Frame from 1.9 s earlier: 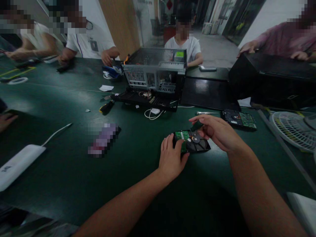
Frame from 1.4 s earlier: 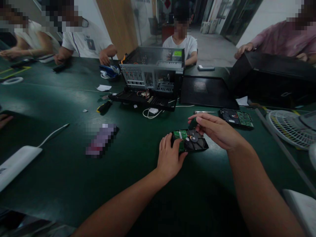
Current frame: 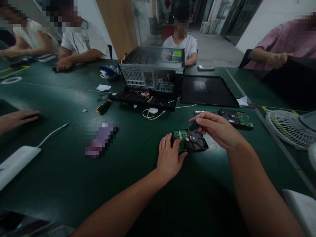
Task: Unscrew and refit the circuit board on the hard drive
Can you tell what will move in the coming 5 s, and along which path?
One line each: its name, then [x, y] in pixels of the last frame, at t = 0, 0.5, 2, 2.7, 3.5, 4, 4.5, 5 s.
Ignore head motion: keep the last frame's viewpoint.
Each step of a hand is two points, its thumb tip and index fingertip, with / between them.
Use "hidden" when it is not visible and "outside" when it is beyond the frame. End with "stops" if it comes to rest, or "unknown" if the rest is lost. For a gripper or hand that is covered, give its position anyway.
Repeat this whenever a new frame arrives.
right hand: [196, 119]/[195, 119] [197, 116]/[194, 118] [197, 116]/[191, 118] [195, 119]/[193, 117] [194, 119]/[188, 116] [195, 120]/[193, 116] [196, 117]/[190, 115] [197, 116]/[194, 115]

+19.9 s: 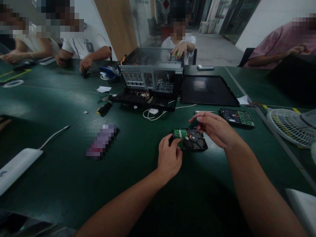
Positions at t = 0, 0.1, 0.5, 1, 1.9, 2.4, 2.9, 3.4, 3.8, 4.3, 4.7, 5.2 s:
left hand: [177, 147]/[181, 139] [178, 147]/[181, 139] [181, 147]/[181, 139] [184, 150]/[181, 139] stops

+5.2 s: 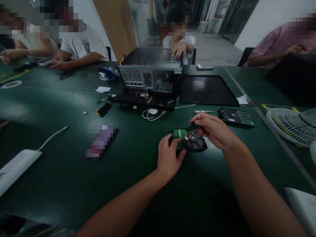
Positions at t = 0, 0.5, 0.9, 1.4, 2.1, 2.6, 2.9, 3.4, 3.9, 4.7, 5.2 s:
right hand: [194, 121]/[192, 121] [194, 118]/[189, 119] [195, 118]/[193, 116] [194, 118]/[189, 119] [197, 118]/[197, 118] [193, 119]/[188, 119] [195, 117]/[191, 113] [198, 114]/[195, 111] [194, 119]/[191, 117] [195, 116]/[192, 114] [189, 122]/[194, 117]

